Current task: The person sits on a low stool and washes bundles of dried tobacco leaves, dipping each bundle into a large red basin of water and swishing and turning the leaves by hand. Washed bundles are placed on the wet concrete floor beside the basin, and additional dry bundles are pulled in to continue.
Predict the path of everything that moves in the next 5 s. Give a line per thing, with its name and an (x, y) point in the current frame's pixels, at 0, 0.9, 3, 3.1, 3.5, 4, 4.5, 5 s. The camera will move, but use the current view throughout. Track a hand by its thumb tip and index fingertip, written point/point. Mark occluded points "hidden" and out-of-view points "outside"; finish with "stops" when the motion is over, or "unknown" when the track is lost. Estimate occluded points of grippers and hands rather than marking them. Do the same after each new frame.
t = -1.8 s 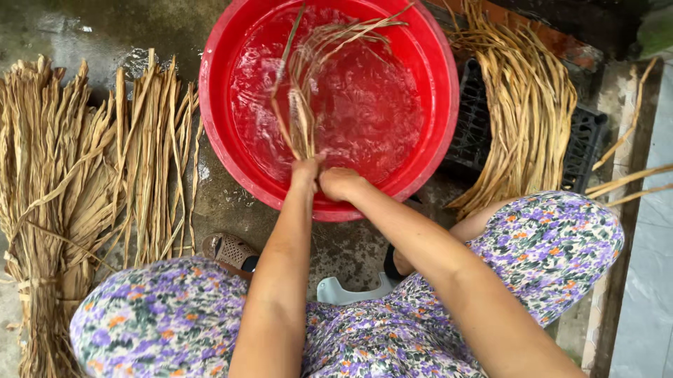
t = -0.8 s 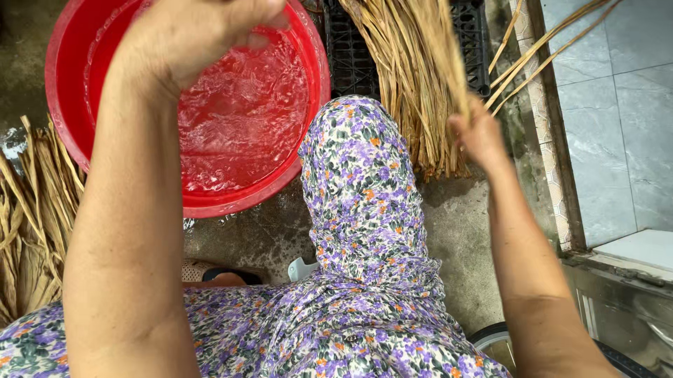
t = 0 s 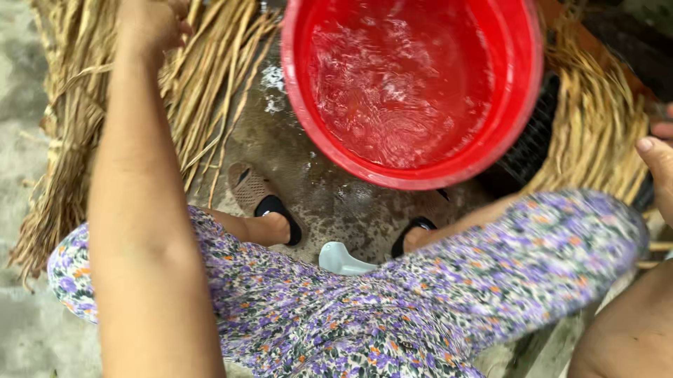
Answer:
bunch of long dried leaves: hidden (209, 98) hidden (398, 47) (379, 51) (375, 47) (384, 43) (409, 46)
left hand: (179, 5)/(185, 10) (205, 137)/(184, 120) unknown
right hand: (613, 149)/(641, 127) (455, 160)/(450, 129) (472, 134)/(474, 110) (466, 133)/(469, 110) (399, 124)/(408, 114) (426, 95)/(425, 94) (415, 114)/(420, 117) (374, 91)/(368, 97)

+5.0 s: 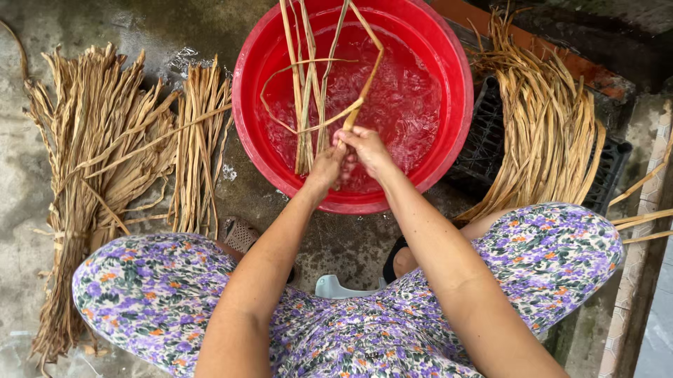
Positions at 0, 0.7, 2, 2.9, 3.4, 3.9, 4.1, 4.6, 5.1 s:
bunch of long dried leaves: (366, 84) (350, 139) (227, 89) (179, 88) (242, 90) (303, 102) (302, 94) (281, 121) (228, 92)
left hand: (345, 148)/(350, 161) (286, 190)/(296, 183) (222, 152)/(233, 140) (195, 140)/(200, 128) (242, 145)/(251, 142) (302, 167)/(312, 178) (301, 174)/(309, 177) (219, 166)/(232, 168) (235, 147)/(243, 145)
right hand: (344, 131)/(340, 137) (411, 91)/(385, 103) (334, 160)/(326, 151) (348, 147)/(359, 144) (357, 121)/(349, 132) (311, 137)/(294, 141) (307, 139)/(301, 151) (444, 74)/(428, 78) (318, 158)/(325, 155)

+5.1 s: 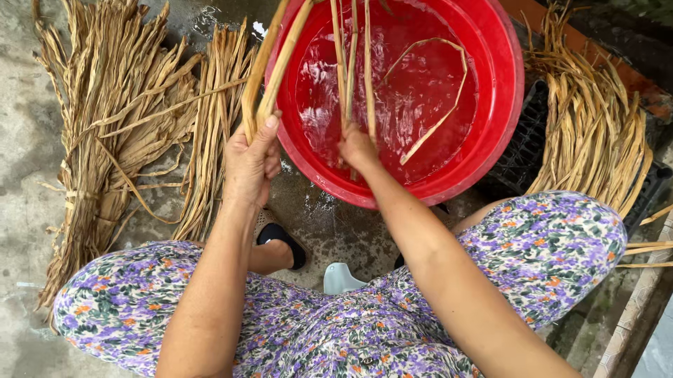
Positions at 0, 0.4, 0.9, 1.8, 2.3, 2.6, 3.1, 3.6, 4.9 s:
bunch of long dried leaves: (271, 58) (275, 64) (278, 68) (331, 78) (288, 84) (323, 74) (377, 125) (353, 79) (396, 84)
left hand: (271, 119)/(278, 118) (283, 122)/(288, 122) (294, 129)/(295, 128) (331, 151)/(333, 151) (255, 153)/(259, 156) (304, 145)/(308, 151) (314, 183)/(311, 197) (320, 150)/(325, 167) (360, 172)/(356, 159)
right hand: (341, 139)/(349, 137) (343, 135)/(347, 139) (343, 137)/(341, 139) (333, 113)/(327, 122) (494, 65)/(476, 67) (352, 91)/(328, 104) (453, 53)/(437, 58) (337, 97)/(329, 87) (399, 135)/(400, 128)

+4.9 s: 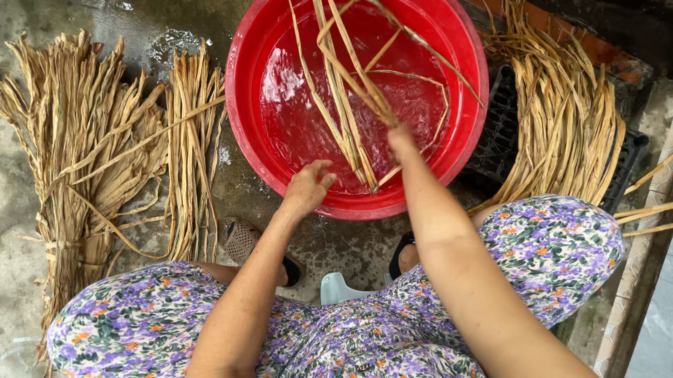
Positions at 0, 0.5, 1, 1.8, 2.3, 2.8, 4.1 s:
bunch of long dried leaves: (363, 84) (336, 83) (347, 100) (319, 68) (346, 115) (344, 71) hidden
left hand: (337, 177)/(332, 164) (328, 140)/(330, 132) (317, 164)/(320, 182) (296, 156)/(302, 176) (247, 189)/(260, 198) (320, 175)/(312, 156) (289, 51)/(297, 50)
right hand: (374, 133)/(374, 126) (332, 117)/(322, 122) (339, 86)/(329, 91) (292, 115)/(290, 111) (447, 41)/(418, 50) (356, 118)/(358, 109) unknown

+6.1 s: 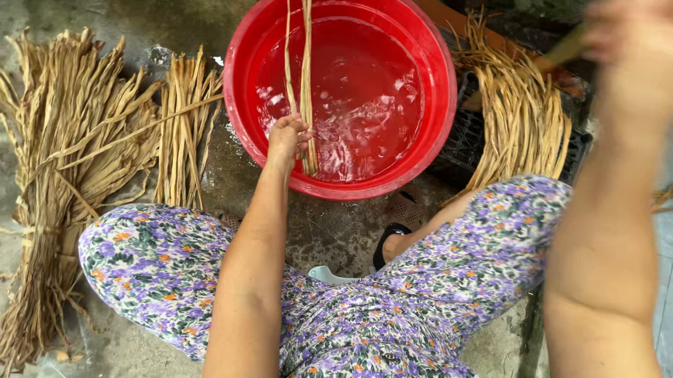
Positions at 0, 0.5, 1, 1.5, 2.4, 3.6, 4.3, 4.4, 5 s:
small bunch of thin dried leaves: (302, 84) (300, 74) (290, 56) (278, 48) (299, 85) (326, 100) (296, 100) (313, 101) (256, 88)
left hand: (300, 123)/(300, 114) (300, 135)/(293, 130) (308, 146)/(308, 139) (305, 135)/(296, 123) (309, 154)/(305, 150) (334, 170)/(333, 185) (313, 179)/(309, 192) (321, 188)/(317, 204) (238, 111)/(253, 112)

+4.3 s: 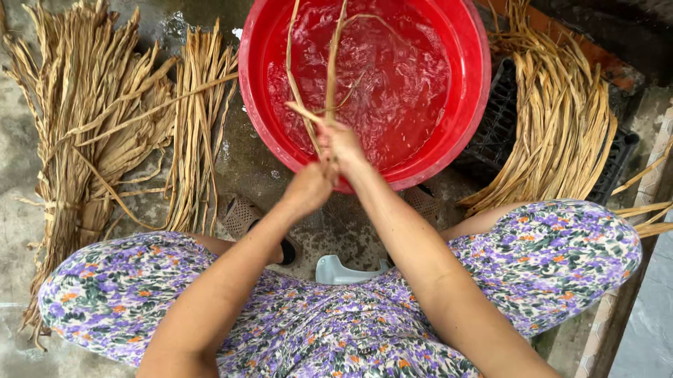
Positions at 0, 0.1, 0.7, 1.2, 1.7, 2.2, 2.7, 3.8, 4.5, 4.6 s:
small bunch of thin dried leaves: (324, 84) (343, 85) (282, 71) (313, 78) (318, 67) (325, 113) (320, 85) (262, 64) (315, 84) (320, 96)
left hand: (335, 168)/(331, 181) (344, 178)/(339, 194) (260, 94)/(277, 95) (307, 124)/(314, 123) (310, 131)/(309, 136) (299, 159)/(301, 157) (312, 154)/(315, 155) (261, 106)/(262, 110) (318, 148)/(317, 146) (313, 152)/(318, 147)
right hand: (321, 118)/(314, 120) (354, 113)/(349, 118) (330, 127)/(335, 123) (334, 126)/(331, 126) (313, 119)/(307, 130) (391, 90)/(392, 87) (327, 108)/(322, 123) (348, 132)/(349, 136) (344, 104)/(336, 112) (373, 95)/(366, 99)

